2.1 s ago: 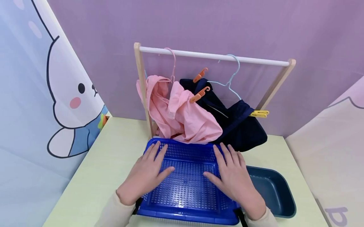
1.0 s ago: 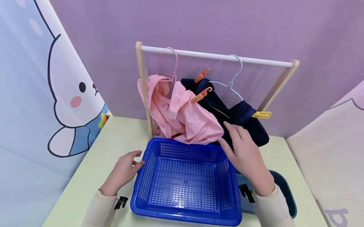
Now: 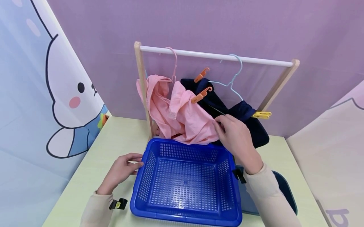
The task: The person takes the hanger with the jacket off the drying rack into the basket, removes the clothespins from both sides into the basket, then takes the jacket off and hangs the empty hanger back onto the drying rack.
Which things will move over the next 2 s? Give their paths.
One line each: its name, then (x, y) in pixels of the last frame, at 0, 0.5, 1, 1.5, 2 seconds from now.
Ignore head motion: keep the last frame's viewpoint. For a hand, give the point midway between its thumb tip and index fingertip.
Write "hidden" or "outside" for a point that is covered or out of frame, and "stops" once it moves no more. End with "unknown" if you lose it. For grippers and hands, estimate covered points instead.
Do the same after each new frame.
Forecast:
pink jacket: (184, 117) (184, 117) (190, 114) (198, 113) (201, 123)
pink hanger: (173, 79) (174, 78) (184, 74) (207, 74) (212, 94)
orange clothespin: (202, 95) (204, 93) (214, 92) (238, 100) (248, 115)
light blue clothespin: hidden hidden (149, 71) (163, 70) (161, 86)
left hand: (141, 160) (141, 160) (141, 160) (141, 160) (132, 120)
right hand: (213, 124) (216, 121) (227, 120) (247, 129) (259, 140)

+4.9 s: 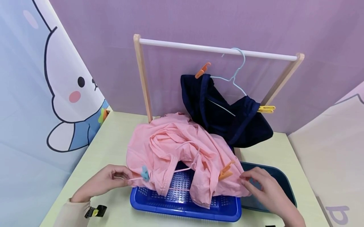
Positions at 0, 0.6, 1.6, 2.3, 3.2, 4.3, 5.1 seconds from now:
orange clothespin: (226, 172) (226, 172) (227, 170) (247, 163) (262, 172) (251, 178) hidden
right hand: (240, 181) (228, 173) (231, 170) (250, 165) (260, 175) (259, 175) (233, 165)

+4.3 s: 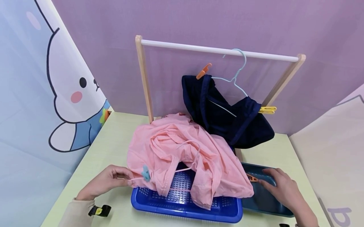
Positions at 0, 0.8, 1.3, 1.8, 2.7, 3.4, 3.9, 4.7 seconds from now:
pink jacket: (185, 151) (185, 151) (185, 151) (185, 145) (186, 151) (186, 150) (185, 150) (178, 148)
pink hanger: (197, 159) (197, 159) (197, 157) (195, 148) (195, 157) (195, 157) (195, 156) (187, 165)
light blue clothespin: (146, 174) (146, 174) (146, 174) (146, 174) (146, 171) (146, 171) (145, 170) (177, 163)
right hand: (260, 176) (234, 166) (210, 167) (170, 169) (144, 170) (144, 170) (143, 169) (178, 163)

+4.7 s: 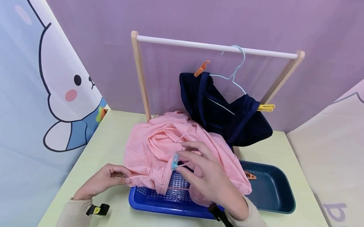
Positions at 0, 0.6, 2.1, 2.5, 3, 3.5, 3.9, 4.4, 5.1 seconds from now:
pink jacket: (176, 146) (183, 149) (183, 149) stops
pink hanger: (185, 164) (193, 156) stops
light blue clothespin: (175, 162) (233, 154) (258, 181) stops
left hand: (128, 180) (129, 180) (128, 181) (128, 181) (128, 181) (128, 181) (130, 179) (139, 175) (154, 174)
right hand: (176, 162) (237, 155) (272, 172) (269, 170) (248, 171) (226, 182) stops

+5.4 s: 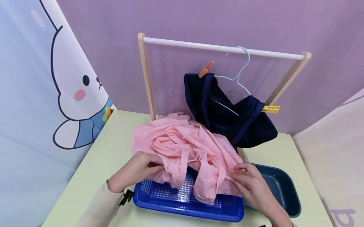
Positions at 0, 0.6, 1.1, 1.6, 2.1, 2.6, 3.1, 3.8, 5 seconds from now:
pink hanger: (199, 156) (198, 155) (199, 155) (196, 156) (190, 156) (183, 154) (179, 151) (171, 148) (171, 149)
left hand: (164, 170) (179, 164) (180, 163) (179, 162) (171, 160) (164, 159) (161, 156) (155, 153) (156, 153)
right hand: (230, 180) (229, 181) (220, 172) (211, 169) (218, 173) (229, 174) (237, 173) (237, 172) (238, 165)

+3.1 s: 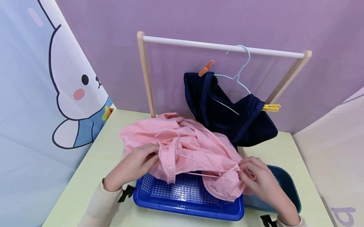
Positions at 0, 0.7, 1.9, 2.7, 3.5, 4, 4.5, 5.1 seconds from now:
pink hanger: (179, 151) (171, 148) (171, 148) (188, 154) (197, 152) (211, 152) (232, 150) (251, 148)
left hand: (161, 156) (155, 153) (155, 153) (170, 158) (178, 159) (170, 162) (156, 162) (138, 167)
right hand: (237, 172) (237, 171) (238, 164) (210, 164) (215, 163) (228, 161) (253, 161) (277, 159)

